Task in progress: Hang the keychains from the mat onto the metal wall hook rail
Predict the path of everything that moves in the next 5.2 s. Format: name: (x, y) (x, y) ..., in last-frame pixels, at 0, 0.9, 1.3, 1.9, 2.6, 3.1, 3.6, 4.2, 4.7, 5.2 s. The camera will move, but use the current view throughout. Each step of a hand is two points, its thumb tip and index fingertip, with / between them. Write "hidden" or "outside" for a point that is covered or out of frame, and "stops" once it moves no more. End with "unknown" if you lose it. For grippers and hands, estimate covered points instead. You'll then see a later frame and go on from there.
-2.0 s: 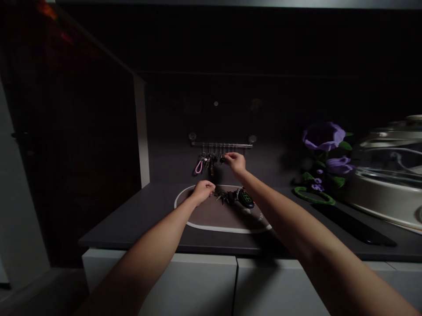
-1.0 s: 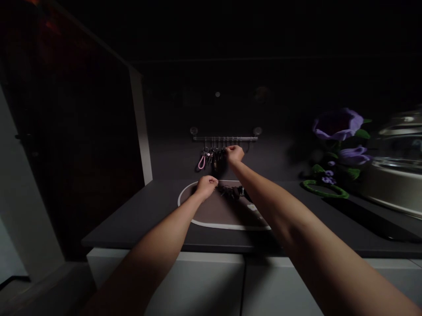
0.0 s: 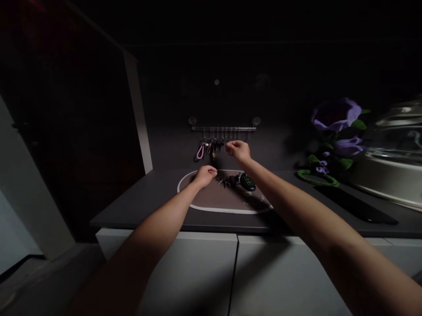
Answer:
silver key bunch: (224, 182) (224, 182) (223, 181) (221, 178) (225, 174) (230, 174) (235, 168) (230, 146) (226, 140) (224, 142)
left hand: (216, 173)/(218, 172) (221, 178)/(225, 176) (222, 178)/(223, 179) (221, 169)/(223, 171) (227, 166)/(225, 166) (228, 167)/(227, 168) (220, 165)/(221, 166) (217, 166)/(219, 168) stops
right hand: (227, 143)/(226, 145) (237, 177)/(232, 175) (235, 177)/(231, 175) (234, 176)/(230, 174) (230, 171)/(227, 168) (232, 169)/(231, 170) (237, 163)/(237, 165) (231, 139)/(232, 142) (228, 134)/(227, 137) (226, 136)/(224, 138)

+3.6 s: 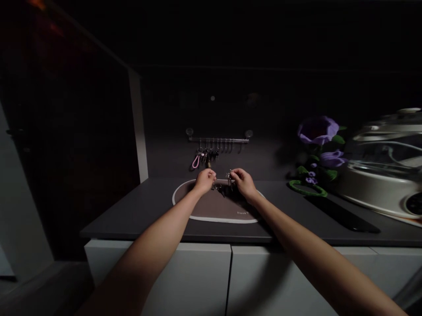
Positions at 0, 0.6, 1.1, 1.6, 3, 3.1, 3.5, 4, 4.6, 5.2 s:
silver key bunch: (229, 177) (224, 156) (220, 151) (219, 153) (220, 156) stops
left hand: (215, 174)/(216, 176) (212, 175)/(214, 178) (211, 176)/(212, 179) (210, 176)/(212, 179) (215, 181)/(217, 182) (215, 181)/(218, 182) (218, 184)/(220, 183) (231, 191)/(224, 190) (220, 189)/(218, 191) (208, 175)/(210, 174)
right hand: (231, 173)/(231, 175) (226, 150)/(226, 152) (223, 145)/(222, 147) (221, 147)/(219, 148) (220, 154)/(221, 152) (221, 155)/(221, 152) (223, 154)/(223, 150) (233, 170)/(230, 166) (241, 179)/(236, 174) (238, 180)/(232, 177)

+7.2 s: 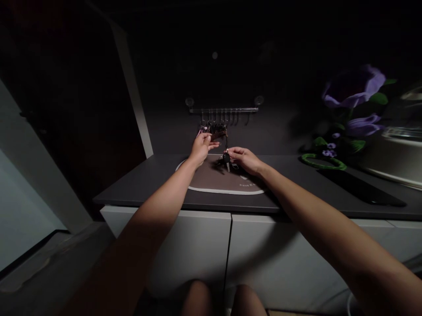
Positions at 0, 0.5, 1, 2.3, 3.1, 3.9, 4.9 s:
black keys with brown strap: (226, 155) (224, 152) (232, 151) (237, 136) (232, 132) stops
left hand: (211, 134)/(212, 135) (204, 135)/(206, 134) (206, 143)/(208, 142) (225, 155)/(224, 155) (216, 152)/(218, 154) (215, 152)/(216, 154) (220, 160)/(223, 158)
right hand: (228, 152)/(226, 153) (229, 152)/(230, 152) (238, 143)/(237, 144) (238, 120)/(239, 125) (237, 117)/(235, 120) (236, 121)/(234, 123) (236, 148)/(235, 146)

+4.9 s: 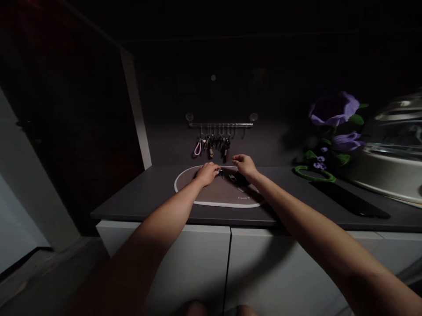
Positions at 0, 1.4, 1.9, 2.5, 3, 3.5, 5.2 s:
dark keys on metal ring: (222, 173) (222, 173) (221, 171) (222, 165) (223, 168) (225, 167) (233, 143)
left hand: (218, 172)/(221, 170) (216, 169)/(218, 172) (214, 162)/(219, 163) (217, 156)/(220, 157) (219, 157)/(220, 158) (219, 157)/(221, 158) (221, 163)/(221, 164)
right hand: (233, 161)/(231, 158) (230, 169)/(226, 167) (228, 167)/(224, 164) (224, 161)/(223, 158) (226, 159)/(225, 159) (229, 157)/(227, 159) (233, 136)/(235, 137)

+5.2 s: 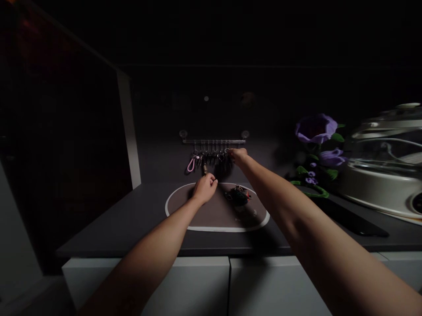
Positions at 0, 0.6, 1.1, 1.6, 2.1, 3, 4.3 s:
black and green car fob keychain: (239, 197) (239, 197) (239, 197) (239, 197) (239, 197) (230, 194) (229, 187)
left hand: (215, 180)/(215, 181) (215, 182)/(215, 181) (217, 185)/(218, 183) (225, 191)/(226, 189) (230, 193)/(231, 195) (224, 182)/(225, 184) (228, 174)/(225, 175)
right hand: (226, 151)/(228, 153) (227, 155)/(228, 157) (233, 164)/(234, 160) (245, 181)/(242, 179) (246, 182)/(241, 179) (243, 183)/(238, 180) (237, 181)/(234, 181)

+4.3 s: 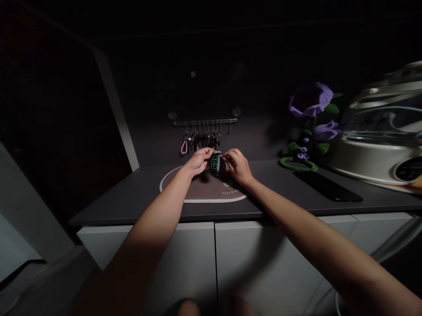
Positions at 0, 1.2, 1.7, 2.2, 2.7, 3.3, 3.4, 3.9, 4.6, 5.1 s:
black and green car fob keychain: (216, 163) (222, 169) (220, 165) (223, 153) (224, 140) (224, 142) stops
left hand: (216, 152)/(214, 153) (225, 156)/(224, 157) (222, 151)/(220, 153) (215, 146)/(215, 147) (208, 148)/(209, 151) (207, 149)/(209, 152) (207, 149)/(209, 152) (210, 151)/(211, 153) (223, 168)/(223, 168) (227, 175)/(225, 177)
right hand: (225, 158)/(223, 158) (228, 153)/(228, 155) (225, 153)/(226, 154) (225, 138)/(227, 142) (227, 126)/(227, 130) (227, 130)/(226, 133) (227, 131)/(225, 134) (226, 134)/(226, 132) (234, 166)/(233, 166) (232, 170)/(229, 170)

